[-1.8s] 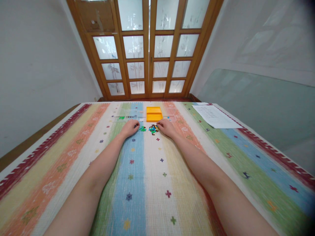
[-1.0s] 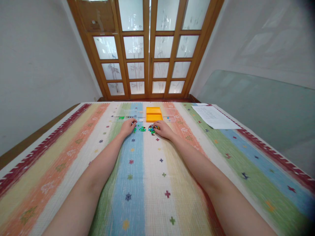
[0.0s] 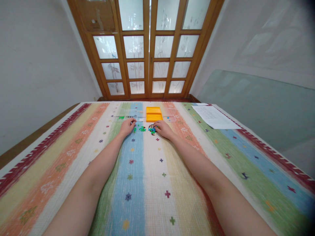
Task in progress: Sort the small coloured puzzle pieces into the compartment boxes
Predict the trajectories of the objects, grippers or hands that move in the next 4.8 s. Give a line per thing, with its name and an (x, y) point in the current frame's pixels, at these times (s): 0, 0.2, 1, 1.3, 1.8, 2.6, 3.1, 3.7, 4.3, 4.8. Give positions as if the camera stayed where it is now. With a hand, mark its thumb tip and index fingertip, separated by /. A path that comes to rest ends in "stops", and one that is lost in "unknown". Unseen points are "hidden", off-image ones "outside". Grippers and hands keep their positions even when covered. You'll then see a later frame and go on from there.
small green puzzle piece: (135, 122) (132, 119) (127, 118) (127, 118) hidden hidden hidden hidden hidden hidden
small red puzzle piece: hidden hidden (155, 124) (155, 124) (156, 123) (172, 118) hidden hidden hidden hidden
left hand: (135, 122)/(137, 122) (132, 120)/(134, 120) (127, 117)/(129, 117) (128, 117)/(129, 117) (129, 119)/(130, 116) (133, 122)/(135, 121) (140, 128)/(141, 127) (141, 128)/(141, 129) (141, 128)/(142, 128) (138, 124)/(139, 125)
right hand: (155, 128)/(152, 128) (155, 126)/(154, 127) (156, 126)/(155, 127) (156, 126)/(154, 127) (158, 124)/(155, 125) (173, 118)/(172, 118) (167, 120)/(165, 119) (157, 129)/(154, 129) (155, 129)/(153, 129) (154, 130)/(153, 131)

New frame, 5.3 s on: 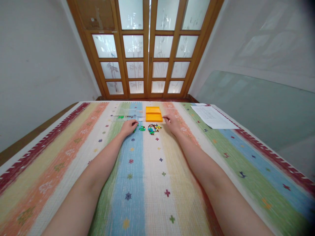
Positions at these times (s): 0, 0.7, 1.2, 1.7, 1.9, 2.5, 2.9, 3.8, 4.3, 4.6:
small blue puzzle piece: (163, 117) (171, 116) hidden hidden hidden hidden hidden hidden hidden hidden
small red puzzle piece: hidden hidden (156, 125) (157, 124) (157, 124) (165, 117) (170, 116) hidden hidden hidden
left hand: (137, 124)/(139, 125) (137, 124)/(138, 125) (137, 124)/(138, 125) (137, 124)/(139, 125) (137, 124)/(139, 125) (138, 124)/(139, 125) (143, 127)/(144, 127) (142, 131)/(148, 131) stops
right hand: (166, 119)/(162, 119) (171, 117)/(170, 113) (158, 126)/(157, 126) (157, 126)/(156, 126) (157, 126)/(157, 126) (167, 119)/(165, 118) (171, 118)/(170, 115) (169, 119)/(168, 117) stops

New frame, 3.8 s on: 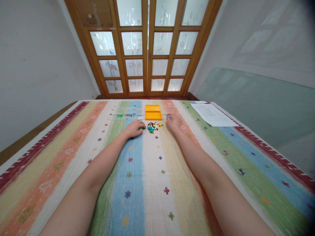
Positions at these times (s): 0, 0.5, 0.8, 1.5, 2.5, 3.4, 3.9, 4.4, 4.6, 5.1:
small dark puzzle piece: (145, 127) (144, 126) (145, 127) (130, 115) hidden hidden hidden hidden hidden hidden
small green puzzle piece: hidden hidden hidden hidden hidden (142, 126) (141, 126) (138, 121) (135, 119) (127, 117)
left hand: (142, 130)/(147, 129) (142, 129)/(147, 127) (143, 129)/(147, 128) (129, 118)/(133, 115) (141, 128)/(144, 128) (142, 128)/(143, 128) (140, 129)/(143, 129) (138, 123)/(140, 123) (135, 120)/(136, 119) (129, 118)/(128, 112)

